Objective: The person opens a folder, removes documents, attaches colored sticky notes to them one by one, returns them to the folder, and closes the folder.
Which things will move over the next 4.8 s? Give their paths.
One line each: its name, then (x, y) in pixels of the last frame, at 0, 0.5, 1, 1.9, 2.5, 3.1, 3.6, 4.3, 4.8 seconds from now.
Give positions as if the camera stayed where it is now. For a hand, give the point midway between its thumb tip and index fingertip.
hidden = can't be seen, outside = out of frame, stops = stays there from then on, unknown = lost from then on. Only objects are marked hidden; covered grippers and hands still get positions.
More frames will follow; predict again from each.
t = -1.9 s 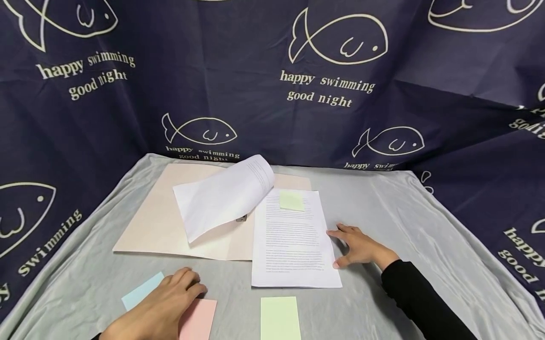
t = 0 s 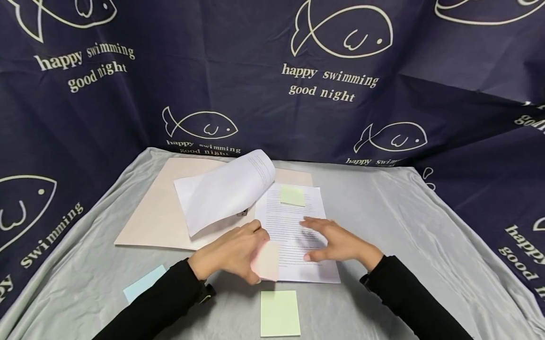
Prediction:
pink sticky note pad: (267, 261) (273, 258) (274, 253) (273, 247) (270, 254) (269, 256) (269, 257) (268, 260) (267, 261)
single pink sticky note: hidden hidden hidden hidden (276, 238) (271, 238) (278, 243) (286, 244) (286, 243)
left hand: (259, 266) (268, 263) (267, 265) (264, 249) (267, 248) (266, 239) (263, 243) (260, 247) (258, 248)
right hand: (302, 243) (276, 263) (281, 254) (273, 258) (279, 250) (275, 253) (284, 245) (291, 238) (294, 237)

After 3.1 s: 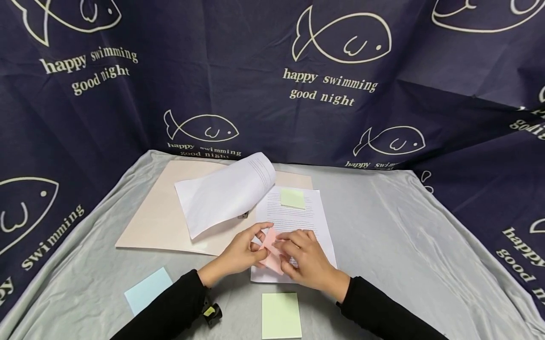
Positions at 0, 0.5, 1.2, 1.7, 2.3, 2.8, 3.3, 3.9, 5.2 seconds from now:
pink sticky note pad: (271, 258) (270, 259) (270, 262) (268, 263) (263, 262) (258, 261) (250, 277) (236, 300) (234, 303)
single pink sticky note: (272, 240) (280, 245) (287, 246) (287, 245) (290, 240) (295, 233) (300, 228) (295, 212) (287, 214)
left hand: (268, 240) (265, 245) (262, 248) (260, 249) (252, 252) (246, 251) (239, 266) (225, 290) (244, 288)
right hand: (277, 255) (286, 247) (293, 240) (295, 239) (300, 237) (305, 232) (307, 225) (304, 211) (291, 221)

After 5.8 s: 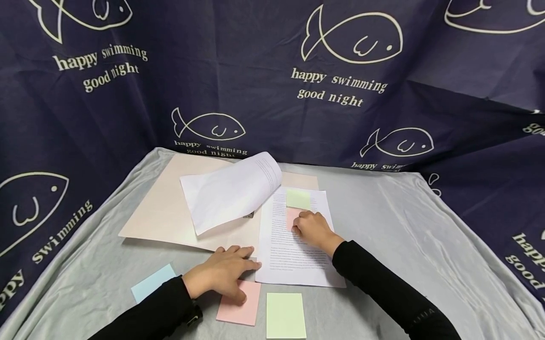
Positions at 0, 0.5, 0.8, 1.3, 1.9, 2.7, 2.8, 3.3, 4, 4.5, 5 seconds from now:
left hand: (250, 287) (252, 284) (255, 274) (265, 259) stops
right hand: (292, 231) (287, 221) unknown

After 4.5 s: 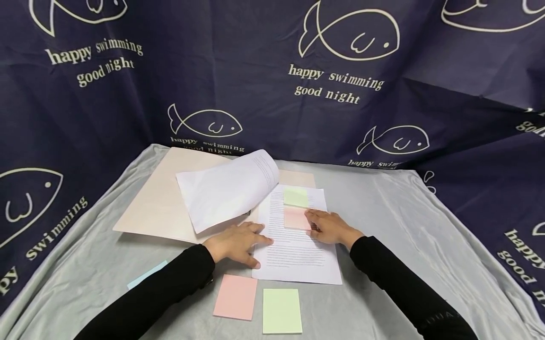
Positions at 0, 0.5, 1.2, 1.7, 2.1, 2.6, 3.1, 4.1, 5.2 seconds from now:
blue sticky note pad: (148, 277) (148, 277) (148, 277) (148, 277) (148, 277) (148, 277) (168, 278) (223, 246) (282, 242)
left hand: (262, 257) (262, 258) (262, 257) (256, 249) (212, 255) (170, 273) (166, 278) (217, 245) (277, 243)
right hand: (304, 224) (313, 225) (333, 243) stops

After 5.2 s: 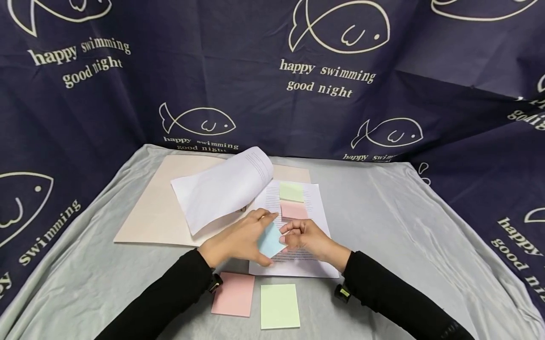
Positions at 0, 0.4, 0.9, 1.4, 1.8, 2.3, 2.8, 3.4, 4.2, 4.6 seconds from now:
blue sticky note pad: (272, 240) (279, 240) (282, 239) (279, 238) (271, 238) (267, 239) (269, 251) (268, 250) (265, 251) (264, 253)
left hand: (272, 240) (264, 240) (268, 240) (270, 241) (265, 240) (263, 235) (262, 235) (259, 235) (255, 236) (253, 237)
right hand: (278, 241) (284, 227) (282, 225) (274, 223) (275, 231) (281, 229) (280, 233) (285, 226) (287, 224) (291, 224)

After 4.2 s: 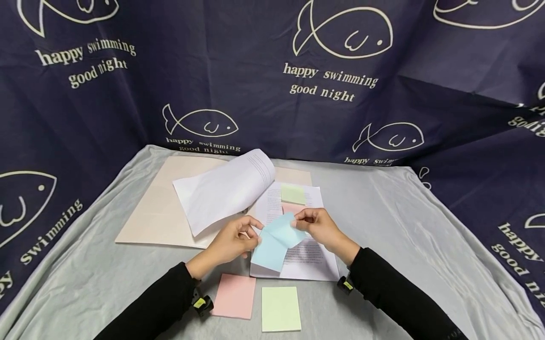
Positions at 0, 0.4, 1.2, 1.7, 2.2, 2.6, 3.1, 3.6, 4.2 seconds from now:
blue sticky note pad: (269, 252) (268, 254) (266, 250) (259, 253) (217, 274) (196, 284) (200, 291) stops
single blue sticky note: (286, 230) (288, 230) (294, 221) (296, 225) (297, 233) (296, 236) (294, 240) (291, 240) (291, 248)
left hand: (257, 238) (255, 238) (248, 240) (241, 242) (204, 260) (185, 269) (197, 270) (244, 265) (252, 268)
right hand: (289, 226) (293, 226) (302, 221) (304, 225) (305, 230) (304, 232) (301, 237) (301, 247) (296, 263)

